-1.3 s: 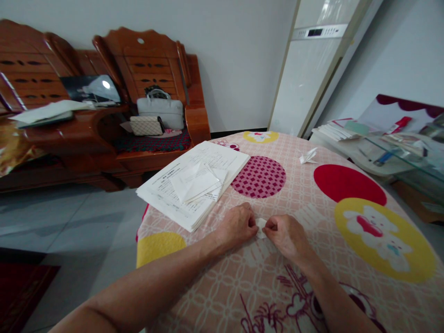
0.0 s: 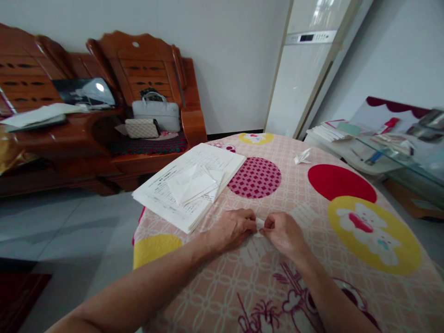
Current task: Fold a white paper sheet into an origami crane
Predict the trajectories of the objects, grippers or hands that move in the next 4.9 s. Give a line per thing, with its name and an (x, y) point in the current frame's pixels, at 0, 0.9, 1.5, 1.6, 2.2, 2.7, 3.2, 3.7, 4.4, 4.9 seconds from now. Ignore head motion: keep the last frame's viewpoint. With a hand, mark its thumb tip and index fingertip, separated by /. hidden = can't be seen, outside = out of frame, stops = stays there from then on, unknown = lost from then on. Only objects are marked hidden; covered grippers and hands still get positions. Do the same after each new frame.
folded white origami paper: (259, 225) (256, 227) (256, 229) (256, 229) (263, 215) (266, 235) (264, 236) (262, 236) (262, 233) (262, 232)
left hand: (253, 231)/(255, 235) (242, 232)/(244, 240) (258, 223)/(255, 222) (259, 223)/(254, 223) (266, 221)/(259, 216) (259, 226)/(264, 222) (255, 236)/(258, 243) (258, 240)/(259, 242) (257, 243)/(257, 243) (257, 242)/(256, 244)
right hand: (265, 230)/(266, 232) (264, 229)/(264, 233) (263, 230)/(264, 234) (262, 229)/(265, 235) (267, 213)/(263, 218) (267, 227)/(268, 233) (266, 227)/(264, 227) (270, 235)/(263, 241) (267, 243)/(265, 248) (266, 242)/(265, 250)

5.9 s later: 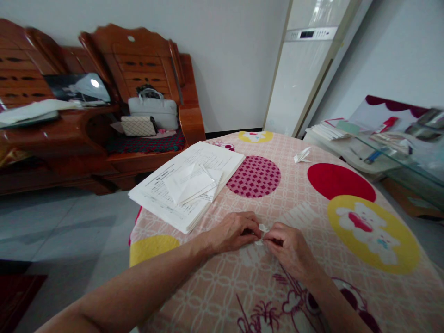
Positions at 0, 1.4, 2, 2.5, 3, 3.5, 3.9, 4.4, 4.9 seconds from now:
folded white origami paper: (262, 232) (260, 233) (261, 231) (261, 231) (265, 236) (259, 233) (257, 233) (260, 234) (267, 223)
left hand: (259, 239)/(261, 240) (254, 235)/(252, 237) (256, 234)/(253, 232) (255, 234)/(253, 230) (255, 234)/(253, 231) (246, 232)/(252, 229) (257, 219)/(259, 222) (260, 234)/(257, 231) (259, 223)/(253, 225)
right hand: (269, 240)/(264, 248) (269, 239)/(267, 245) (269, 238)/(269, 245) (269, 238)/(269, 243) (273, 235)/(277, 244) (267, 238)/(269, 243) (267, 237)/(269, 243) (268, 239)/(273, 245) (277, 224)/(276, 212)

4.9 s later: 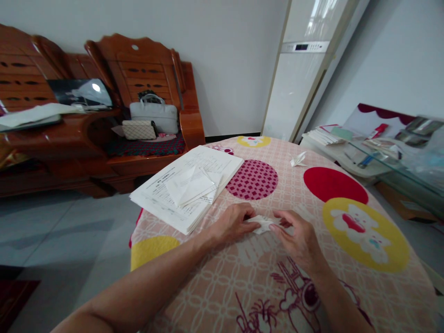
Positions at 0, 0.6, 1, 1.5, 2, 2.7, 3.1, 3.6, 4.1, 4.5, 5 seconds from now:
folded white origami paper: (265, 224) (262, 233) (273, 233) (259, 234) stops
left hand: (258, 225)/(251, 226) (262, 237)/(262, 232) (266, 232)/(264, 234) (254, 245)/(251, 247) (253, 243)/(253, 245) (254, 242)/(254, 243) (252, 238)/(252, 241) (251, 235)/(250, 239) stops
right hand: (274, 225)/(273, 214) (266, 237)/(274, 248) (271, 230)/(266, 230) (264, 244)/(264, 249) (264, 242)/(264, 251) (265, 240)/(262, 248) (266, 238)/(266, 247) (267, 238)/(266, 244) (266, 237)/(264, 242) (263, 238)/(264, 242) (269, 238)/(268, 241)

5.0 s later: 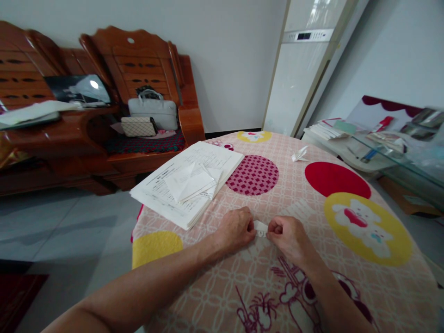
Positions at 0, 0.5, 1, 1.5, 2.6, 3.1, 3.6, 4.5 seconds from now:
left hand: (251, 228)/(250, 231) (249, 231)/(250, 230) (248, 224)/(257, 216) (257, 231)/(257, 226) (265, 221)/(262, 219) (254, 223)/(254, 219) (252, 227)/(259, 230) (255, 234)/(256, 236)
right hand: (269, 233)/(269, 236) (262, 231)/(266, 234) (263, 231)/(267, 234) (263, 233)/(271, 232) (264, 219)/(264, 224) (264, 222)/(263, 223) (264, 222)/(261, 229) (265, 235)/(261, 240)

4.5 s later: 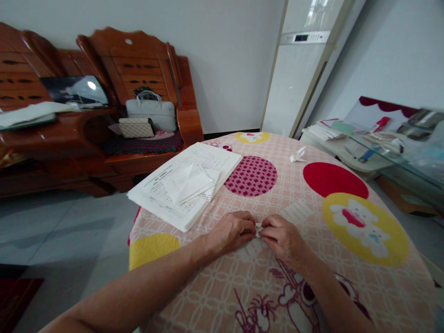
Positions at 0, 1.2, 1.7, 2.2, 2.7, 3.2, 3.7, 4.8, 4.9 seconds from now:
left hand: (254, 235)/(254, 238) (251, 229)/(251, 233) (252, 228)/(250, 230) (256, 228)/(250, 230) (255, 229)/(251, 230) (250, 230)/(251, 228) (251, 221)/(258, 220) (259, 226)/(256, 229) (261, 229)/(256, 232)
right hand: (264, 237)/(260, 241) (265, 228)/(264, 235) (266, 228)/(265, 236) (265, 228)/(264, 234) (277, 233)/(273, 236) (266, 230)/(272, 234) (269, 230)/(272, 235) (281, 213)/(280, 219) (274, 219)/(274, 227)

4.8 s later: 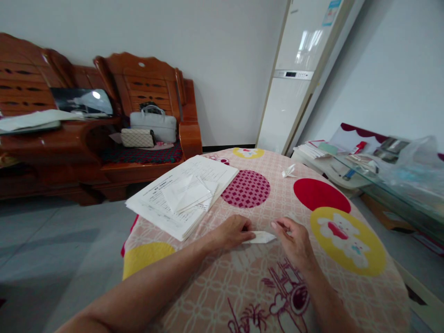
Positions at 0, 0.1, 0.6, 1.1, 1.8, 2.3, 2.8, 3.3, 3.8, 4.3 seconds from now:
folded white origami paper: (259, 238) (260, 241) (258, 237) (257, 222) (259, 231) (257, 229) stops
left hand: (253, 237)/(250, 240) (255, 240)/(250, 242) (257, 236)/(254, 236) (258, 221)/(253, 209) (259, 229)/(259, 213) (260, 229)/(257, 212) (258, 226)/(254, 219) (259, 225)/(254, 220) (259, 227)/(254, 229) (258, 226)/(252, 229)
right hand: (273, 224)/(272, 230) (267, 229)/(267, 238) (261, 235)/(263, 245) (263, 226)/(260, 233) (260, 228)/(259, 237) (261, 226)/(260, 236) (261, 227)/(261, 235) (261, 227)/(260, 234) (261, 228)/(261, 236) (265, 227)/(263, 240)

